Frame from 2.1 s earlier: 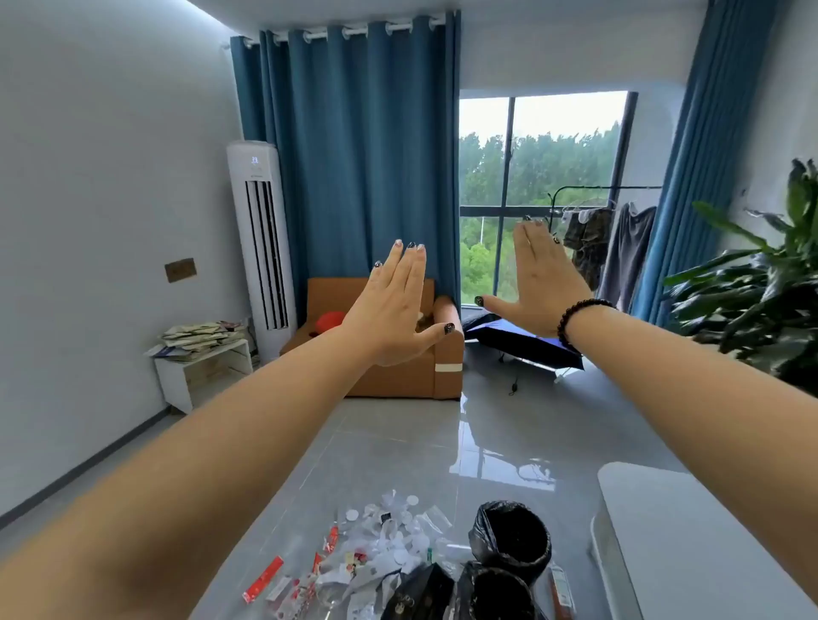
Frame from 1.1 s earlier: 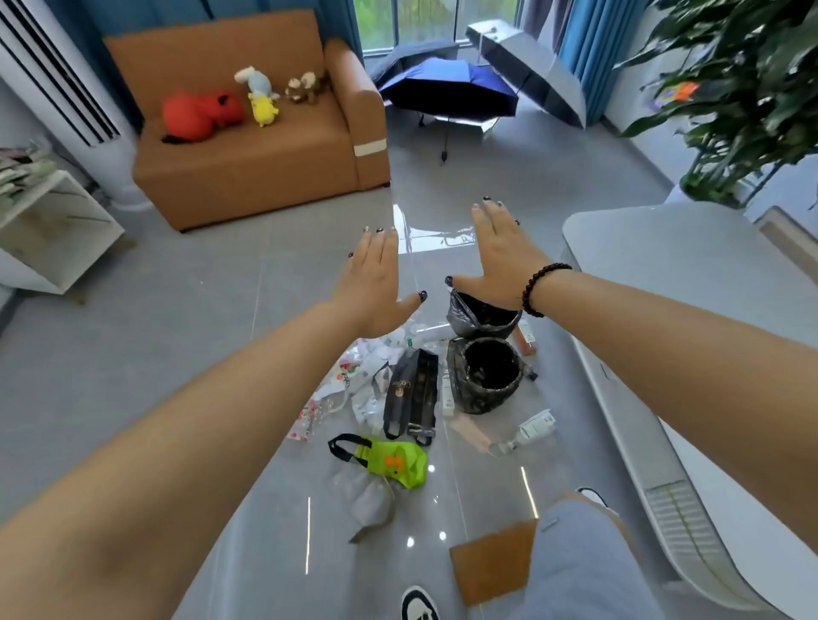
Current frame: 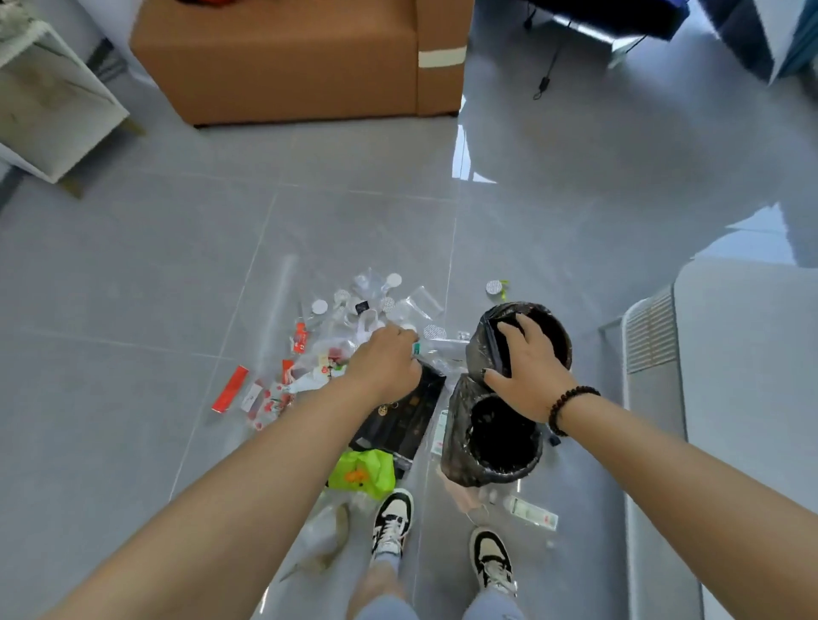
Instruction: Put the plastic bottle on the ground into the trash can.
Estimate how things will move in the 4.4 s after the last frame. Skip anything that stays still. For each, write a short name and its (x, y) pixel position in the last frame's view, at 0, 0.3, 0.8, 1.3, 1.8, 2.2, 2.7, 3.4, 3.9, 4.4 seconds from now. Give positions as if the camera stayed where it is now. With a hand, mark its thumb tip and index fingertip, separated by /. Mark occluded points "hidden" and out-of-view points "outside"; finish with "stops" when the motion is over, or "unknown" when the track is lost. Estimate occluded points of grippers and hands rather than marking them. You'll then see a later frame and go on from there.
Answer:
clear plastic bottle with white cap: (527, 510) (527, 510) (527, 510) (527, 510) (527, 510) (527, 510) (527, 510) (523, 512) (500, 531) (502, 441)
left hand: (414, 358)/(415, 333) (390, 363)/(391, 336) (368, 363)/(371, 348) (361, 384)/(365, 375) (386, 400)/(389, 389) (444, 425)/(452, 419) (486, 452)/(499, 442) (460, 442)/(471, 421) (473, 458)/(484, 448) (500, 456)/(501, 428)
right hand: (483, 364)/(501, 316) (441, 360)/(463, 328) (409, 353)/(422, 341) (384, 386)/(390, 377) (403, 386)/(407, 381) (471, 423)/(469, 412) (507, 496)/(511, 481) (485, 495)/(487, 474) (495, 509)/(499, 494) (500, 431)/(513, 416)

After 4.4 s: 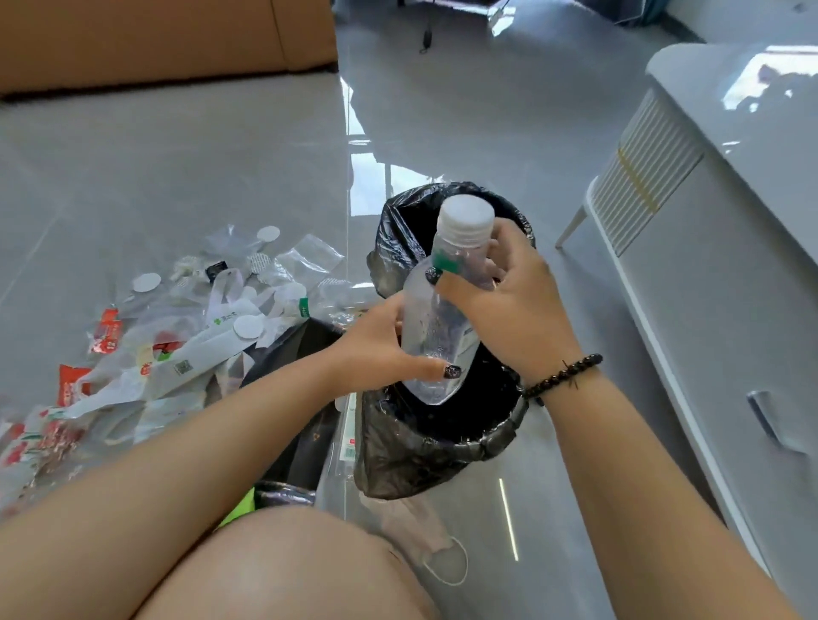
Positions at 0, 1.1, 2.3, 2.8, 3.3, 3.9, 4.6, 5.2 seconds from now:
black-lined dark trash can: (441, 415) (471, 413) (499, 400) (499, 400) (499, 400) (499, 400) (507, 407) (483, 434)
clear plastic bottle with white cap: (446, 304) (446, 362) hidden (464, 373) (464, 373) (464, 373) (464, 373) (444, 389)
clear plastic bottle with white cap and pale label: (348, 432) (348, 432) (365, 399) (338, 400) (351, 381) (391, 357) (565, 348) (494, 380)
left hand: (453, 368)/(444, 310) (424, 392)/(408, 396) (385, 425)/(347, 391) (345, 431)/(326, 404) (336, 452)/(300, 385) (321, 441)/(321, 400) (452, 387)/(449, 359) (453, 395)/(441, 333)
right hand: (433, 273)/(457, 237) (434, 357)/(452, 336) (424, 356)/(431, 318) (385, 377)/(381, 352) (333, 392)/(362, 369) (362, 388)/(392, 350) (531, 374)/(573, 330) (474, 399)/(509, 339)

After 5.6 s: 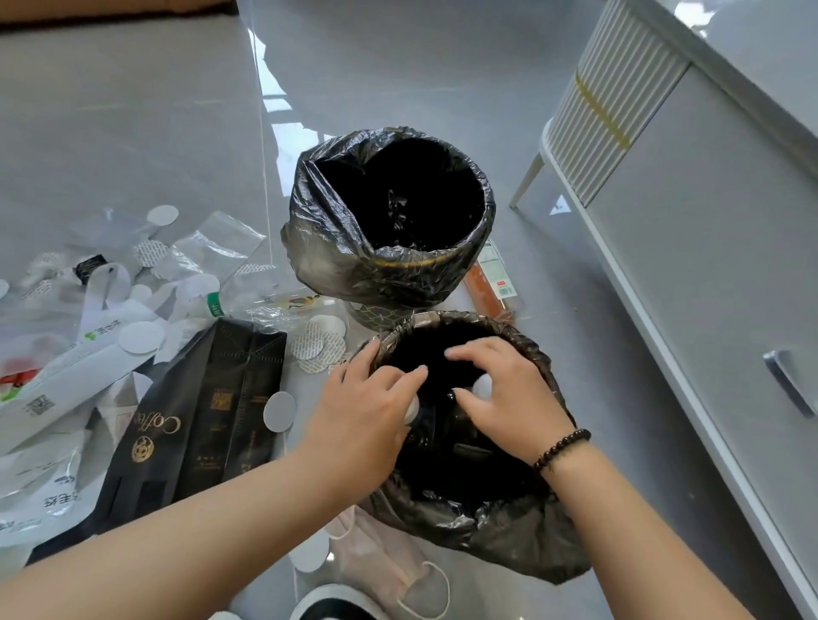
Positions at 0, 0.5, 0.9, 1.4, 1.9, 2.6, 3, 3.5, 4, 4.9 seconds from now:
black-lined dark trash can: (467, 447) (468, 437) (476, 443) (549, 456) (581, 450) (413, 409) (405, 416) (415, 413) (429, 406) (429, 406)
clear plastic bottle with white cap: (409, 412) (373, 358) stops
clear plastic bottle with white cap and pale label: (478, 399) (403, 430) (403, 430) (403, 430) (403, 430) (403, 430) (403, 430) (403, 430) (402, 439) (439, 407)
small dark bottle with black cap: hidden hidden hidden (465, 322) (469, 321) (485, 331) (492, 335) (580, 296) (450, 355) (438, 363)
left hand: (389, 454)/(407, 387) (390, 413)/(373, 331) (401, 432)/(379, 344) (484, 422)/(455, 342) (507, 429)/(452, 345) (328, 352)/(351, 322) (334, 351)/(321, 312) (353, 371)/(334, 305) (395, 464)/(367, 452) (317, 417)/(334, 367)
right hand: (452, 386)/(444, 346) (542, 368)/(539, 361) (556, 379)/(551, 380) (641, 340)/(637, 333) (479, 318)/(494, 325) (500, 348)/(502, 345) (498, 351)/(499, 343) (601, 270)/(616, 266) (449, 325)/(476, 326) (504, 286)/(498, 285)

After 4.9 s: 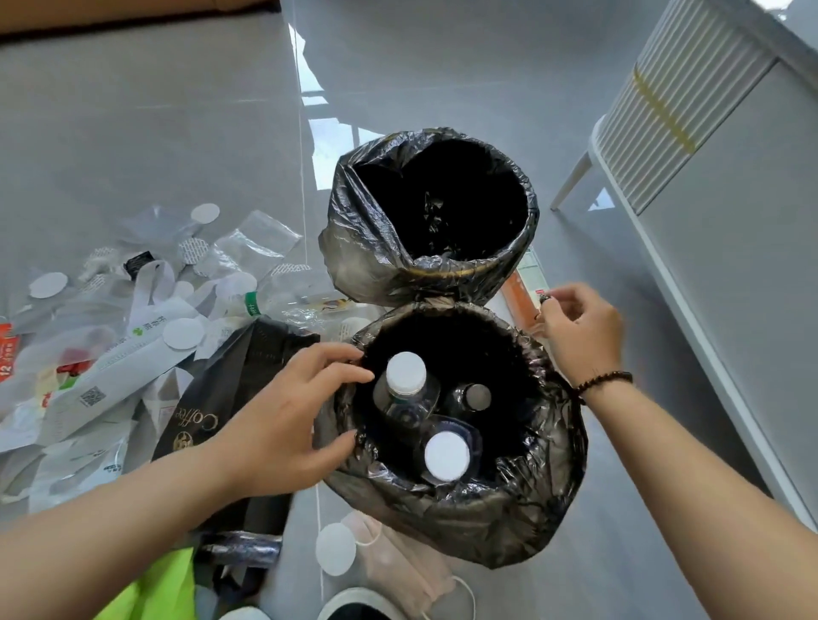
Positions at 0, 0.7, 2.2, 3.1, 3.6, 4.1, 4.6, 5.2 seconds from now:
clear plastic bottle with white cap: (406, 390) (406, 390) (406, 390) hidden hidden hidden (428, 417) (429, 424)
clear plastic bottle with orange label: (525, 290) (528, 296) (588, 344) (499, 289) (542, 284) (522, 312) (457, 326) (446, 341)
left hand: (353, 431)/(370, 381) (385, 436)/(385, 415) (461, 372)/(442, 316) (522, 351)/(487, 314) (489, 382)/(452, 253) (428, 403)/(444, 368) (443, 427)/(449, 387) (446, 350)/(465, 279)
right hand: (547, 302)/(540, 300) (515, 303)/(544, 317) (638, 335)/(654, 343) (581, 404)/(570, 363) (522, 266)/(582, 181) (490, 293)/(544, 267) (422, 340)/(467, 295) (488, 362)/(478, 353)

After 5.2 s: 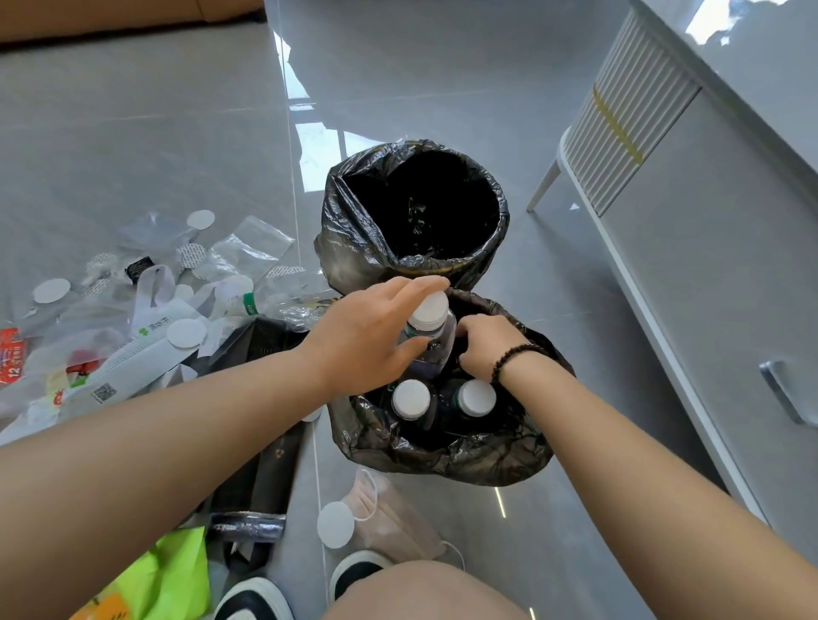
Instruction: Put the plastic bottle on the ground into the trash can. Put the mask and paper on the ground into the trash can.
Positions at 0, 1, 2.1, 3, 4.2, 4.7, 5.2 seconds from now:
black-lined dark trash can: (447, 403) (447, 403) (454, 400) (504, 392) stops
small dark bottle with black cap: hidden (513, 347) (515, 373) stops
clear plastic bottle with orange label: (428, 332) (463, 334) (446, 357) stops
pink face mask: (394, 518) (394, 518) (394, 518) (394, 518) (339, 514) (317, 538) (204, 451)
round white paper disc: (336, 524) (336, 524) (336, 524) (336, 524) (304, 545) (269, 500) (178, 384)
left hand: (428, 340)/(443, 279) (458, 338)/(481, 278) (373, 375)/(373, 332) (341, 377)/(324, 332) (235, 540)/(241, 517) (202, 547)/(207, 525) (237, 448)/(245, 422)
right hand: (467, 351)/(458, 344) (525, 344)/(530, 322) (533, 365)/(549, 351) (388, 331)/(374, 307) (329, 543)/(359, 480) (289, 492)/(304, 488) (231, 350)/(223, 345)

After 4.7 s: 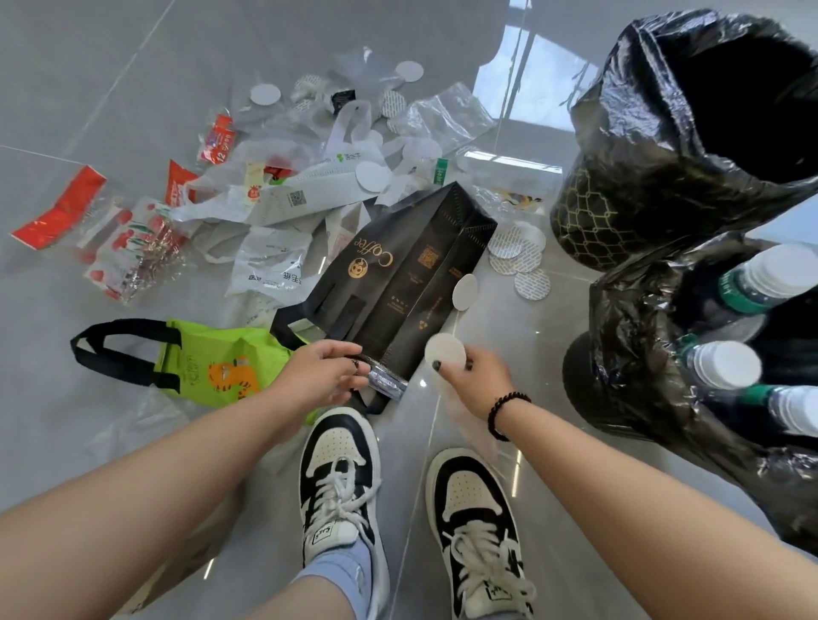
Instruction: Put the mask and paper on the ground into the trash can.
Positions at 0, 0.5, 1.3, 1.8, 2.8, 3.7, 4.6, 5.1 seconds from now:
black-lined trash can with gold pattern: (690, 134) (690, 134) (690, 134) (706, 145) (668, 163) (653, 175) stops
pink face mask: (468, 412) (453, 266) (506, 156) (452, 204) (582, 189) (613, 187) stops
round white paper disc: (445, 353) (535, 130) (796, 54) hidden hidden hidden hidden hidden
round white paper disc: (465, 291) (465, 291) (465, 291) (465, 291) (465, 291) (465, 291) (470, 317) (472, 329)
left hand: (357, 366)/(362, 351) (468, 278)/(464, 261) (528, 128)/(534, 126) (457, 173)/(461, 175) (621, 143)/(637, 127) (468, 217)/(482, 199) (438, 364)/(443, 346) (413, 362)/(427, 355)
right hand: (437, 360)/(446, 364) (502, 169)/(498, 159) (771, 78)/(811, 70) (652, 171)/(651, 145) (629, 252)/(590, 205) (703, 105)/(716, 70) (470, 305)/(451, 289) (471, 316)/(472, 288)

